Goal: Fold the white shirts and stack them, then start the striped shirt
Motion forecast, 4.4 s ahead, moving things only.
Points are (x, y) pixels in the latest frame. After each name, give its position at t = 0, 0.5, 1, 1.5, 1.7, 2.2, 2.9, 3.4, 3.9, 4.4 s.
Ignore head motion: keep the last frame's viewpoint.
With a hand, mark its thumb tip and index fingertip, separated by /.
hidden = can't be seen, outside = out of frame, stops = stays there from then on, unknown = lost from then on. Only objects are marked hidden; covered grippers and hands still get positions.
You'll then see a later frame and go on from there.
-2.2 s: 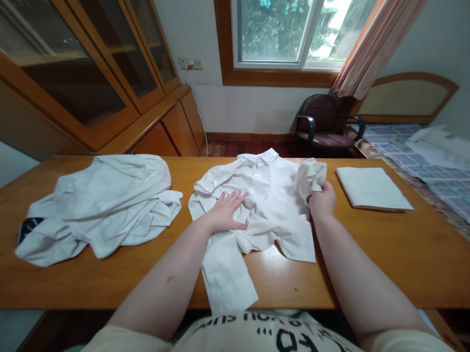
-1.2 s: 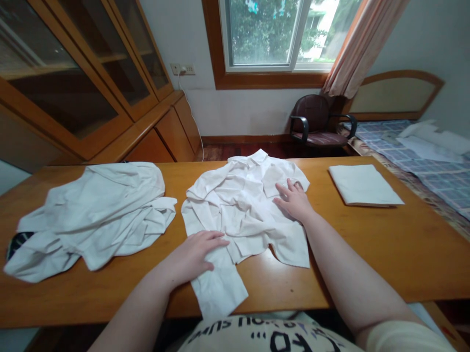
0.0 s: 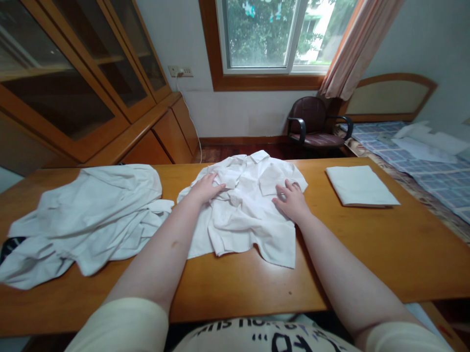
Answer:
left hand: (225, 185)/(217, 173) (221, 174)/(215, 166) (226, 197)/(224, 186) (226, 198)/(220, 183) (226, 200)/(220, 185) (224, 205)/(220, 191) unknown
right hand: (275, 198)/(277, 186) (277, 198)/(282, 189) (282, 197)/(283, 187) (282, 198)/(284, 193) (280, 200)/(287, 202) (287, 199)/(288, 191) (282, 199)/(290, 186) (279, 199)/(289, 192) (281, 203)/(291, 191) (293, 221)/(303, 214)

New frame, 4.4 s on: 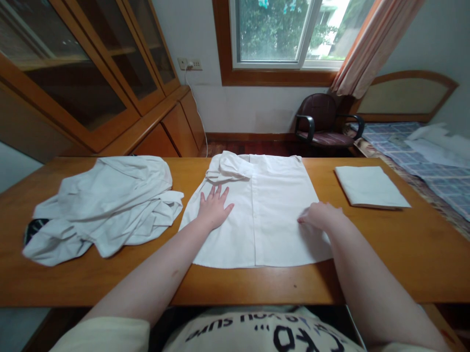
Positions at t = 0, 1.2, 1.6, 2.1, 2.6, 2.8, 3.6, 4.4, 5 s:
white button-up shirt: (253, 205) hidden (256, 224) (256, 233) stops

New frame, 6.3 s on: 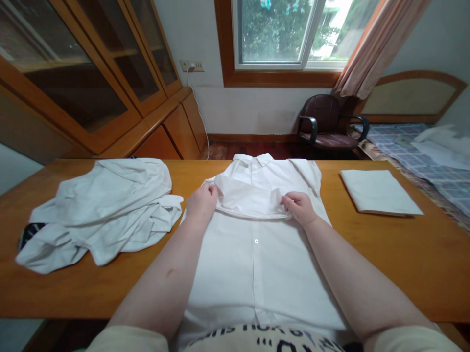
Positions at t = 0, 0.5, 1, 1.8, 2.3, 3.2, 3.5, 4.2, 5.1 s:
left hand: (215, 187)/(213, 192) (221, 195)/(225, 186) (225, 191)/(223, 181) (221, 187)/(224, 187) (222, 185)/(225, 181) (204, 169)/(203, 166) (199, 161)/(195, 156) (201, 167)/(198, 164) (193, 180)/(192, 186)
right hand: (283, 196)/(281, 203) (281, 202)/(284, 207) (296, 211)/(296, 217) (297, 236)/(287, 240) (284, 199)/(271, 209) (282, 202)/(271, 207) (286, 209)/(274, 211) (290, 188)/(286, 189) (289, 192)/(286, 194)

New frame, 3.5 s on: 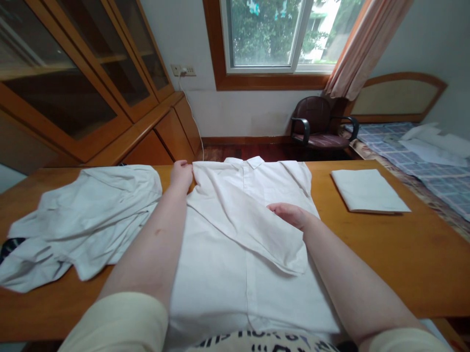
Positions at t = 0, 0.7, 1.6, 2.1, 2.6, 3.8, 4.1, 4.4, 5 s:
left hand: (191, 166)/(187, 161) (192, 172)/(190, 170) (184, 185)/(184, 192) (186, 199)/(187, 187) (184, 197)/(184, 192) (181, 195)/(182, 195) (188, 195)/(190, 190) (190, 186)/(190, 187) (206, 192)/(204, 180)
right hand: (277, 212)/(266, 214) (282, 191)/(278, 192) (281, 194)/(278, 197) (283, 193)/(276, 194) (282, 195)/(280, 196) (280, 204)/(277, 205) (280, 203)/(277, 205) (280, 202)/(279, 204) (279, 198)/(285, 202)

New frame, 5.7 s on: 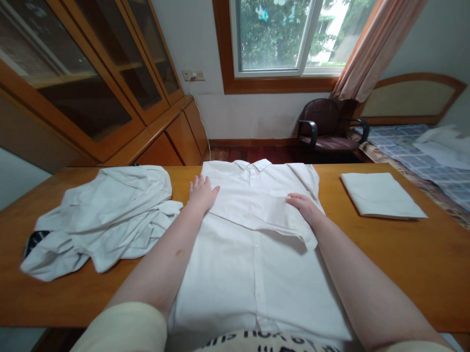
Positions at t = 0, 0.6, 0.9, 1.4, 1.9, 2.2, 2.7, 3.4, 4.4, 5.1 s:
white button-up shirt: (257, 248) (256, 248) (257, 248) (257, 247) (258, 249) (257, 248) (257, 249) (256, 249) (258, 254) (258, 258)
left hand: (218, 186)/(208, 177) (224, 181)/(217, 171) (224, 181)/(216, 171) (225, 181)/(216, 171) (218, 173)/(209, 166) (217, 170)/(210, 160) (231, 196)/(227, 184) (218, 192)/(213, 180) (217, 195)/(212, 182) unknown
right hand: (286, 201)/(291, 205) (289, 211)/(294, 214) (305, 223)/(315, 219) (271, 216)/(272, 197) (271, 217)/(272, 197) (270, 217)/(272, 197) (270, 217)/(272, 197) (230, 216)/(237, 192) unknown

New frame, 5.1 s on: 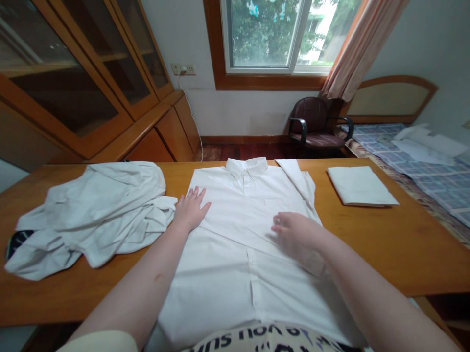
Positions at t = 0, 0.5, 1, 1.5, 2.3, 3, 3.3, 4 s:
right hand: (272, 225)/(274, 216) (301, 178)/(304, 175) (318, 179)/(322, 175) (300, 184)/(304, 188) (292, 187)/(304, 183) (272, 225)/(265, 224) (289, 186)/(285, 189) (315, 179)/(315, 176)

